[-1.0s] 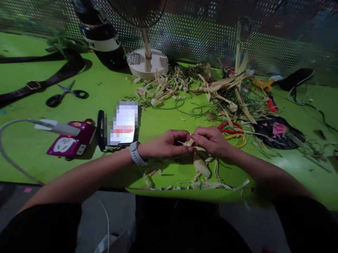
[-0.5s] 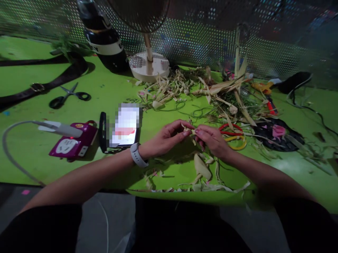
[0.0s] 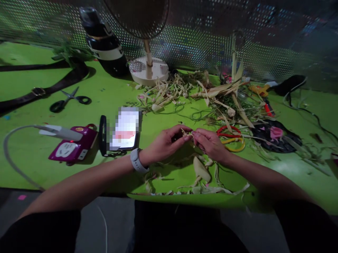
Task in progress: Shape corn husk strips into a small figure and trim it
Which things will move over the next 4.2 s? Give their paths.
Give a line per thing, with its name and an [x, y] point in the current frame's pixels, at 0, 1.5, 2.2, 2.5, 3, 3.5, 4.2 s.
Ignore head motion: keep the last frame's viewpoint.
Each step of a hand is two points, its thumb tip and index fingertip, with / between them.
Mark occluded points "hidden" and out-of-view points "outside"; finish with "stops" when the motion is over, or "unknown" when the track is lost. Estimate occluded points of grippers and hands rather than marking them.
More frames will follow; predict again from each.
small knotted corn husk figure: [188, 135] [192, 155] [188, 142] [191, 142] [191, 145] [186, 122] [193, 133]
left hand: [191, 139]/[193, 131] [198, 156]/[195, 161] [192, 136]/[190, 147] [193, 137]/[191, 146] [196, 153]/[191, 152] [188, 133]/[186, 121] [188, 133]/[193, 128]
right hand: [193, 133]/[196, 145] [191, 144]/[199, 151] [192, 139]/[203, 148] [195, 134]/[204, 145] [192, 137]/[205, 145] [196, 126]/[197, 120] [199, 138]/[196, 141]

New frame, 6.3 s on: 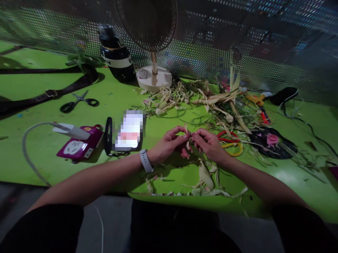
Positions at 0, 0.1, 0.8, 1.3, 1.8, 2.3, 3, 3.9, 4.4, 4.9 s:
small knotted corn husk figure: [188, 138] [189, 139] [190, 139] [189, 139] [189, 137] [187, 146] [188, 143] [190, 136] [189, 138] [193, 148]
left hand: [191, 137]/[189, 135] [191, 137]/[188, 135] [194, 150]/[190, 138] [195, 148]/[190, 142] [193, 143]/[189, 139] [190, 139]/[187, 154] [189, 134]/[187, 152] [192, 139]/[190, 141] [189, 135]/[187, 143] [193, 149]/[191, 156]
right hand: [192, 135]/[195, 142] [193, 134]/[196, 142] [194, 132]/[198, 141] [194, 135]/[197, 143] [193, 134]/[199, 142] [196, 136]/[199, 146] [194, 139]/[196, 146] [192, 141]/[188, 150] [194, 143]/[196, 153] [194, 141]/[198, 150]

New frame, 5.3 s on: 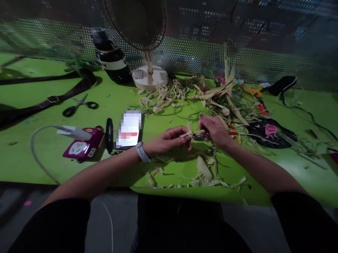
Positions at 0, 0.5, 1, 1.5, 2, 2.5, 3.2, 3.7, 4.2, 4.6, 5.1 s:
small knotted corn husk figure: [191, 134] [187, 132] [186, 132] [180, 119] [184, 126] [184, 123] [186, 136] [189, 137] [189, 133] [195, 120] [177, 129]
left hand: [190, 139]/[190, 140] [185, 136]/[184, 131] [185, 136]/[183, 133] [179, 122]/[183, 121] [179, 124]/[185, 123] [184, 128]/[186, 123] [182, 138]/[186, 141] [189, 140]/[189, 146] [190, 137]/[192, 137] [187, 135]/[190, 138] [179, 120]/[177, 128]
right hand: [199, 116]/[200, 130] [186, 138]/[186, 151] [185, 141]/[192, 152] [203, 123]/[204, 139] [192, 131]/[197, 140] [188, 138]/[192, 143] [187, 132]/[191, 138] [188, 135]/[193, 136] [189, 131]/[193, 133] [199, 112]/[202, 117] [179, 118]/[183, 123]

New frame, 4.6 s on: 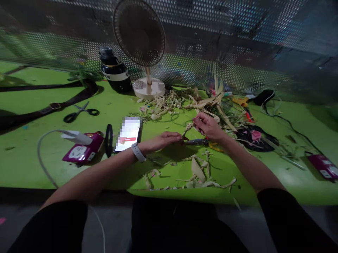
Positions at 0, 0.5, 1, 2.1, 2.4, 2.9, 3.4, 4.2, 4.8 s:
small knotted corn husk figure: [190, 126] [172, 133] [169, 129] [173, 121] [171, 120] [174, 122] [176, 131] [178, 129] [177, 126]
left hand: [183, 139]/[185, 143] [175, 126]/[173, 133] [158, 110]/[170, 128] [173, 128]/[174, 124] [173, 127]/[172, 123] [175, 129]/[177, 126] [176, 135]/[179, 133] [175, 134]/[179, 132] [175, 132]/[178, 129]
right hand: [193, 120]/[196, 124] [175, 124]/[179, 129] [173, 126]/[176, 130] [178, 124]/[177, 121] [182, 120]/[182, 119] [181, 122]/[178, 122] [181, 131]/[176, 131] [184, 124]/[180, 119] [185, 114]/[187, 119]

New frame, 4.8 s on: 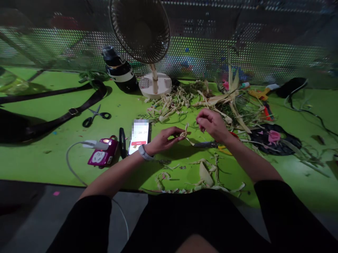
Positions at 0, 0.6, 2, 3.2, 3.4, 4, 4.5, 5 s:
small knotted corn husk figure: [185, 135] [178, 124] [190, 139] [183, 147] stops
long pale corn husk leaf: hidden hidden hidden hidden [210, 89] [261, 36] [217, 57] [203, 97]
left hand: [183, 139]/[186, 135] [175, 127]/[175, 126] [188, 136]/[187, 138] [182, 134]/[183, 129] [180, 133]/[182, 130] [183, 112]/[184, 111] [220, 92]/[215, 96] [201, 115]/[193, 117]
right hand: [193, 121]/[195, 124] [187, 127]/[190, 131] [196, 145]/[190, 146] [200, 94]/[202, 92] [205, 86]/[204, 87] [270, 19]/[248, 32] [214, 62]/[203, 76] [195, 109]/[205, 107]

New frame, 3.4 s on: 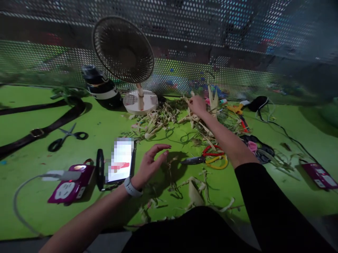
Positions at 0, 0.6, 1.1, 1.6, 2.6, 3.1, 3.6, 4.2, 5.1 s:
long pale corn husk leaf: [194, 106] [229, 69] [196, 85] [187, 117] [181, 122] [181, 125] [179, 129] [188, 130] [183, 124]
left hand: [167, 152]/[169, 148] [169, 132]/[170, 130] [201, 114]/[198, 116] [187, 134]/[180, 135] [184, 136]/[175, 135] [184, 139]/[177, 138] [180, 140]/[177, 143] [186, 142]/[184, 145] [187, 140]/[177, 141]
right hand: [190, 103]/[189, 104] [233, 58]/[219, 65] [193, 89]/[186, 99] [181, 129]/[190, 126] [181, 134]/[182, 136] [182, 138]/[186, 138] [184, 138]/[187, 140] [188, 131]/[186, 130] [178, 135]/[180, 137]

